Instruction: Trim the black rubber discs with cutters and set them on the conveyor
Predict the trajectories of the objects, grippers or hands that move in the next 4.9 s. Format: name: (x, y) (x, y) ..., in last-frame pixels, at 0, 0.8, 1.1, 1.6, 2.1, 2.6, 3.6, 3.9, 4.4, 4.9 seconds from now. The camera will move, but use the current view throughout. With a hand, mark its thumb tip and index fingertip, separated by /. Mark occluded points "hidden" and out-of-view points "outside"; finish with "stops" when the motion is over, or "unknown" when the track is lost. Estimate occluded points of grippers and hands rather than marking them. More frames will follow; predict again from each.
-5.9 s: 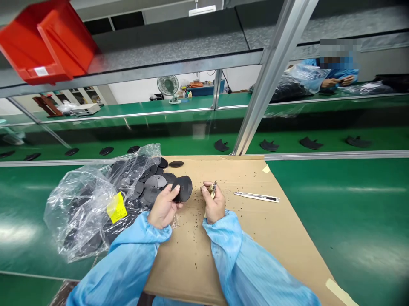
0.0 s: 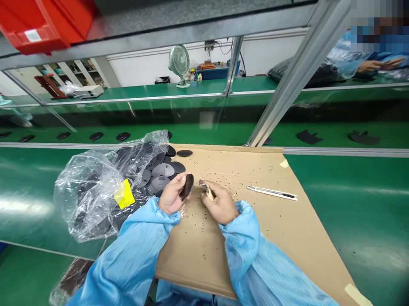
small metal cutters: (206, 190) (193, 148) (215, 157) (217, 188) (217, 190) (216, 192) (214, 199) (213, 200) (210, 201) (228, 188)
curved black piece with stem: (187, 186) (209, 187) (205, 182) (196, 185) (197, 189) (195, 192) (192, 190) (195, 192) (193, 190) (183, 149)
flat black oval disc: (185, 153) (187, 146) (205, 156) (204, 191) (199, 190) (197, 193) (194, 190) (196, 192) (193, 191) (183, 149)
left hand: (188, 178)/(189, 174) (194, 191)/(198, 190) (193, 182)/(197, 185) (199, 190)/(200, 185) (201, 192)/(200, 183) (200, 197)/(200, 192) (196, 191)/(198, 185) (197, 190)/(203, 186) (197, 190)/(200, 184) (192, 148)/(189, 143)
right hand: (205, 194)/(199, 183) (190, 151)/(190, 148) (205, 162)/(206, 158) (216, 191)/(209, 182) (207, 190)/(207, 184) (199, 199)/(204, 182) (202, 199)/(199, 192) (205, 196)/(200, 192) (203, 197)/(197, 192) (219, 183)/(217, 180)

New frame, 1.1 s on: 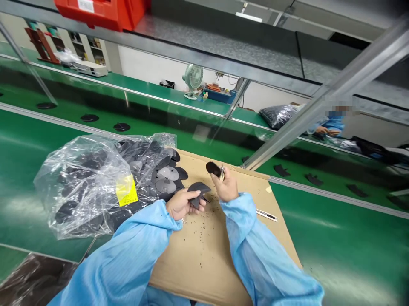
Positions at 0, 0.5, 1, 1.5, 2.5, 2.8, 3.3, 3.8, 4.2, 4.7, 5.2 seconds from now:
small metal cutters: (222, 173) (222, 202) (221, 203) (222, 205) (223, 212) (221, 212) (218, 213) (230, 203) (229, 202) (231, 204) (230, 199)
curved black piece with stem: (199, 192) (191, 193) (191, 198) (190, 201) (187, 198) (190, 200) (188, 199) (185, 156) (177, 140) stops
curved black piece with stem: (245, 160) (245, 160) (245, 160) (245, 160) (245, 160) (245, 160) (245, 160) (245, 160) (245, 160) (248, 156) (220, 185)
flat black oval disc: (213, 169) (208, 202) (201, 200) (199, 202) (192, 199) (194, 201) (190, 199) (186, 156) (177, 140) stops
left hand: (201, 192)/(202, 195) (208, 200)/(205, 195) (208, 202)/(206, 193) (207, 207)/(207, 202) (204, 200)/(204, 196) (206, 200)/(208, 197) (206, 200)/(206, 194) (204, 159)/(202, 154) (224, 154)/(220, 148) (238, 156)/(235, 151) (209, 179)/(202, 172)
right hand: (213, 175)/(213, 171) (220, 204)/(216, 194) (213, 202)/(212, 196) (208, 209)/(211, 193) (213, 210)/(210, 203) (213, 208)/(209, 203) (212, 208)/(207, 202) (224, 197)/(221, 194) (225, 197)/(222, 194) (222, 198)/(226, 195) (223, 197)/(225, 190)

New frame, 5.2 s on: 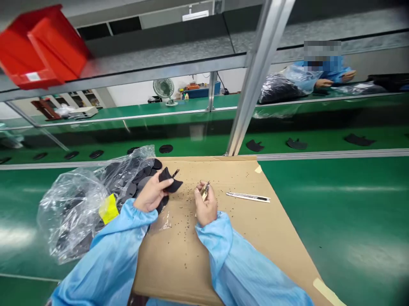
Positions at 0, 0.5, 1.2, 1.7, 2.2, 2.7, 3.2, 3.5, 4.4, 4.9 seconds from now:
small metal cutters: (205, 190) (188, 198) (185, 202) (185, 202) (188, 200) (180, 210) (179, 213) (179, 214) (167, 174) (195, 169)
curved black piece with stem: (170, 180) (160, 194) (161, 193) (162, 193) (162, 192) (162, 202) (163, 204) (165, 206) (169, 216) (161, 200)
flat black oval disc: (163, 179) (163, 179) (163, 179) (163, 179) (163, 179) (163, 179) (163, 179) (163, 179) (163, 178) (187, 176)
left hand: (174, 178)/(171, 173) (167, 191)/(168, 188) (167, 190)/(166, 193) (167, 190)/(167, 194) (164, 188)/(165, 186) (169, 192)/(173, 189) (171, 193)/(175, 193) (173, 194)/(177, 195) (173, 222)/(184, 214) (171, 197)/(181, 198)
right hand: (197, 190)/(199, 183) (185, 199)/(183, 189) (185, 203)/(181, 193) (188, 205)/(180, 194) (186, 202)/(182, 192) (181, 212)/(175, 199) (184, 216)/(174, 206) (186, 218)/(176, 211) (165, 180)/(161, 174) (184, 174)/(188, 170)

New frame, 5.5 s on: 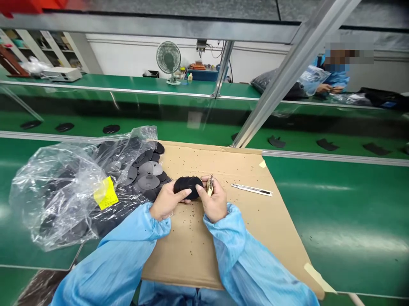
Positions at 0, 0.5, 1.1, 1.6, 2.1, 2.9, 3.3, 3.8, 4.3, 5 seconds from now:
small metal cutters: (210, 185) (206, 187) (201, 197) (201, 194) (203, 195) (204, 196) (214, 185) (217, 186) (220, 186) (211, 184)
curved black piece with stem: (187, 189) (181, 189) (182, 196) (181, 191) (183, 189) (178, 186) (166, 141) (168, 131) stops
curved black piece with stem: (235, 138) (235, 138) (235, 138) (235, 138) (235, 138) (235, 138) (235, 138) (235, 138) (236, 135) (178, 181)
flat black oval disc: (190, 188) (186, 189) (185, 196) (184, 192) (184, 189) (178, 186) (166, 141) (168, 131) stops
left hand: (191, 190)/(191, 182) (191, 190)/(188, 184) (190, 199)/(189, 196) (189, 195)/(187, 187) (187, 189)/(189, 184) (185, 184)/(182, 175) (177, 139)/(174, 132) (217, 137)/(211, 130) (229, 134)/(225, 130) (181, 178)/(178, 172)
right hand: (197, 186)/(201, 180) (195, 188)/(197, 179) (187, 205)/(187, 187) (187, 201)/(188, 185) (194, 194)/(190, 188) (197, 191)/(195, 187) (206, 182)/(206, 178) (211, 180)/(210, 177) (211, 181)/(215, 177) (203, 184)/(204, 173)

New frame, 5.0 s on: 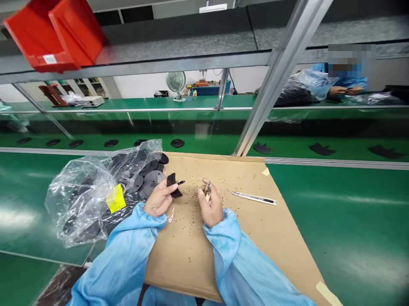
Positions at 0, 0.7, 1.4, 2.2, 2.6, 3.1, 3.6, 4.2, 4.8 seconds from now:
small metal cutters: (208, 191) (194, 197) (195, 199) (195, 200) (198, 196) (196, 199) (189, 205) (185, 208) (193, 202)
curved black piece with stem: (173, 185) (172, 190) (171, 190) (171, 192) (173, 190) (176, 188) (173, 195) (175, 199) (181, 190)
left hand: (179, 184)/(177, 179) (179, 187)/(179, 184) (178, 188)/(179, 186) (179, 188)/(177, 187) (180, 188)/(177, 182) (178, 187)/(178, 182) (178, 186)/(182, 184) (180, 187)/(184, 188) (180, 184)/(181, 182)
right hand: (200, 191)/(202, 181) (191, 199)/(190, 190) (192, 200)/(190, 191) (199, 203)/(190, 195) (197, 199)/(192, 191) (194, 201)/(189, 192) (189, 208)/(184, 194) (189, 213)/(183, 203) (191, 204)/(186, 197)

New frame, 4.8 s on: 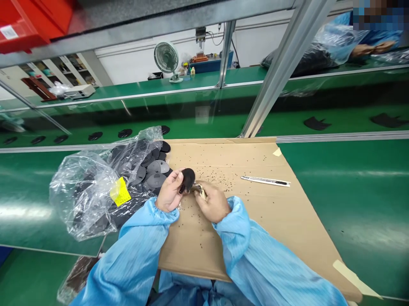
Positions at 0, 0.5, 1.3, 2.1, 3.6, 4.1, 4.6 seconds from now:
small metal cutters: (200, 190) (212, 171) (197, 154) (210, 187) (206, 191) (210, 190) (208, 194)
curved black piece with stem: (187, 180) (199, 200) (194, 193) (186, 181) (192, 193) (188, 182) (192, 186)
flat black oval disc: hidden hidden (187, 155) (193, 180) (194, 194) (189, 182) (192, 186)
left hand: (185, 174)/(186, 171) (198, 207)/(204, 197) (195, 195)/(202, 194) (195, 184)/(192, 176) (197, 196)/(196, 192) (191, 182)/(191, 177) (192, 182)/(197, 182)
right hand: (198, 192)/(193, 186) (200, 174)/(201, 168) (188, 159)/(190, 157) (205, 187)/(199, 183) (191, 201)/(190, 187) (193, 194)/(194, 181) (200, 189)/(193, 186)

